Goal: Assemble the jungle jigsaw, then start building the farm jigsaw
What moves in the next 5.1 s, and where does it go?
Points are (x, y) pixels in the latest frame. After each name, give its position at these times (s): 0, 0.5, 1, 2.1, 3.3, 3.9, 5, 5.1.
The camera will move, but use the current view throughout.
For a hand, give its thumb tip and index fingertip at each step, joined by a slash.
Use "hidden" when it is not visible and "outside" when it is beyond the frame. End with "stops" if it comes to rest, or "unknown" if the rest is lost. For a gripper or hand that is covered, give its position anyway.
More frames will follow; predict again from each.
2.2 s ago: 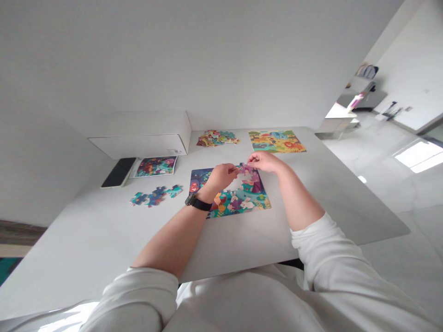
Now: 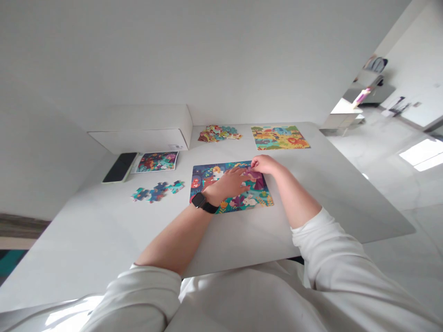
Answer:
teal jigsaw piece: (176, 186) (176, 186) (176, 186) hidden (228, 164) (229, 169) (235, 181) (235, 181)
left hand: (248, 187)/(252, 180) (249, 186)/(251, 179) (232, 168)/(234, 170) unknown
right hand: (252, 171)/(250, 169) (252, 173)/(255, 173) (254, 175)/(258, 175) (255, 173)/(257, 174) (231, 163)/(236, 165) (232, 168)/(234, 167) (239, 183)/(241, 180) (239, 183)/(241, 180)

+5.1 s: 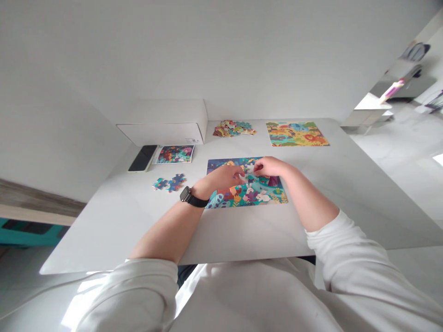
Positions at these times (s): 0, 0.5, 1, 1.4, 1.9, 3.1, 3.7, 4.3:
teal jigsaw piece: (249, 176) (249, 176) (250, 176) (251, 176) (253, 176) (254, 159) (252, 159) (245, 158)
left hand: (241, 181)/(243, 178) (233, 179)/(243, 177) (232, 178)/(241, 174) (236, 184)/(242, 175) (244, 199)/(251, 190) unknown
right hand: (252, 178)/(255, 176) (252, 179)/(254, 176) (252, 174)/(254, 174) (251, 176)/(255, 174) (251, 179)/(255, 176) (254, 156)/(258, 156) (252, 158)/(255, 158) (248, 157)/(250, 158)

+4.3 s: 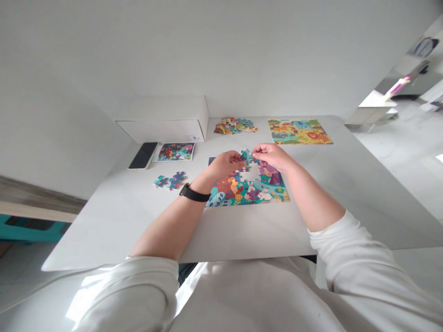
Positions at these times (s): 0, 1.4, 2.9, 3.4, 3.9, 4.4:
teal jigsaw piece: (246, 156) (253, 173) (253, 174) (255, 176) (255, 179) (257, 179)
left hand: (247, 164)/(242, 163) (245, 173)/(249, 170) (248, 175)/(248, 177) (248, 178)/(251, 178) (249, 181)/(252, 183) (254, 190)/(259, 181)
right hand: (249, 155)/(252, 156) (259, 174)/(256, 173) (249, 167)/(248, 165) (251, 169)/(248, 168) (257, 167)/(251, 165) (261, 175)/(262, 174)

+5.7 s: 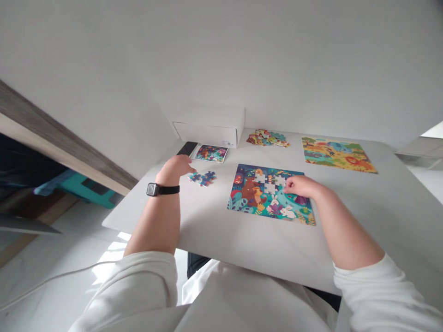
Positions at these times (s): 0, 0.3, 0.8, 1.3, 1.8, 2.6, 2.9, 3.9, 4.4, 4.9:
blue and green jigsaw piece: (194, 177) (196, 175) (197, 175) (196, 175) (254, 161) (288, 161) (287, 161) (279, 176) stops
right hand: (283, 192)/(289, 192) (283, 192)/(289, 191) (282, 193)/(289, 192) (282, 192)/(288, 192) (282, 189)/(287, 189) (289, 161)/(292, 161) (288, 162)/(291, 161) (283, 175)/(282, 174) (282, 177)/(280, 176) (286, 177)/(283, 175)

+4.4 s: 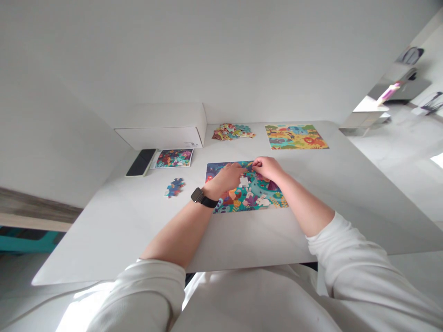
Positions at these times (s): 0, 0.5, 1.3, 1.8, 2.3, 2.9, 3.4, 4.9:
dark blue jigsaw piece: (173, 191) (173, 191) (173, 191) (173, 191) (173, 191) (173, 191) (173, 192) (243, 157)
left hand: (237, 176)/(248, 172) (238, 176)/(249, 172) (247, 180)/(249, 174) (249, 184)/(252, 179) unknown
right hand: (253, 168)/(251, 168) (256, 167)/(254, 166) (258, 175)/(253, 170) (257, 178)/(253, 176) (256, 181)/(259, 183) (255, 184)/(257, 184) (254, 185)/(256, 183) (247, 153)/(251, 159)

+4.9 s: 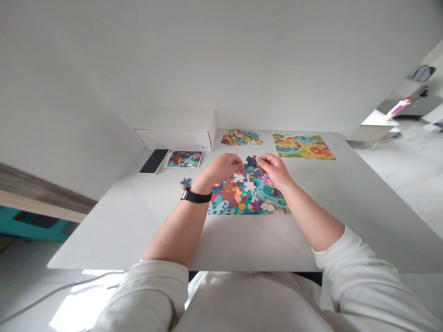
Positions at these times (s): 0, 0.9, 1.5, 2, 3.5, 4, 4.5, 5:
dark blue jigsaw piece: (251, 162) (247, 167) (249, 167) (248, 172) (247, 171) (238, 161) (238, 167) (238, 172)
left hand: (242, 167)/(242, 171) (241, 162)/(241, 164) (242, 164)/(239, 168) (241, 168)/(242, 169) (239, 172)/(241, 172) (232, 163)/(231, 163) (231, 168)/(232, 168) (237, 165)/(238, 164)
right hand: (255, 159)/(258, 165) (255, 160)/(254, 167) (254, 163)/(256, 166) (250, 168)/(253, 171) (254, 169)/(252, 165) (255, 160)/(254, 151) (243, 171)/(241, 165) (240, 173)/(240, 169)

